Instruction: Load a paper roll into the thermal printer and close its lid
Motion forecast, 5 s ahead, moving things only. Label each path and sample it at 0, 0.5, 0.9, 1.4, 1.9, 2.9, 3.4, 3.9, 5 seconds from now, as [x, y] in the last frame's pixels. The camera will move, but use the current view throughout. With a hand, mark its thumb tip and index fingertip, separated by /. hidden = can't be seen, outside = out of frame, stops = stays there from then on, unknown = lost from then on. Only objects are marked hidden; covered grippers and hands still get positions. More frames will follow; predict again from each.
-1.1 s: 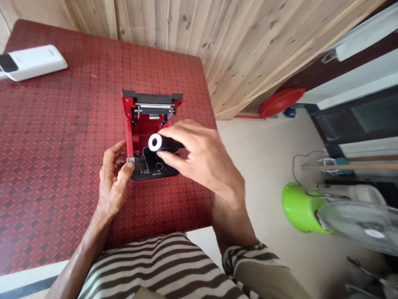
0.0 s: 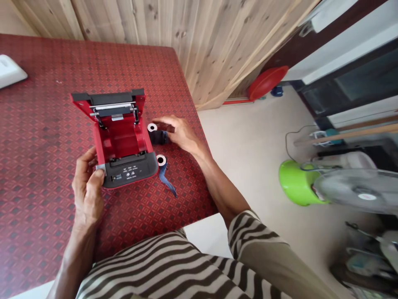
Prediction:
dark paper roll with white end: [154, 132] [168, 113] [130, 156] [117, 159] [119, 150] [124, 146] [117, 148] [122, 148] hidden
left hand: [101, 170]/[97, 148] [101, 169]/[99, 148] [103, 169]/[100, 150] [103, 170]/[102, 152] [102, 170]/[102, 152] [103, 169]/[102, 152] [103, 169]/[102, 151] [33, 74]/[69, 82] [115, 152]/[104, 134]
right hand: [161, 132]/[151, 124] [161, 127]/[157, 113] [134, 185]/[132, 148] [119, 161]/[117, 158] [122, 153]/[114, 150] [127, 144]/[125, 149] [115, 167]/[119, 160] [132, 165]/[130, 164] [137, 165]/[135, 162]

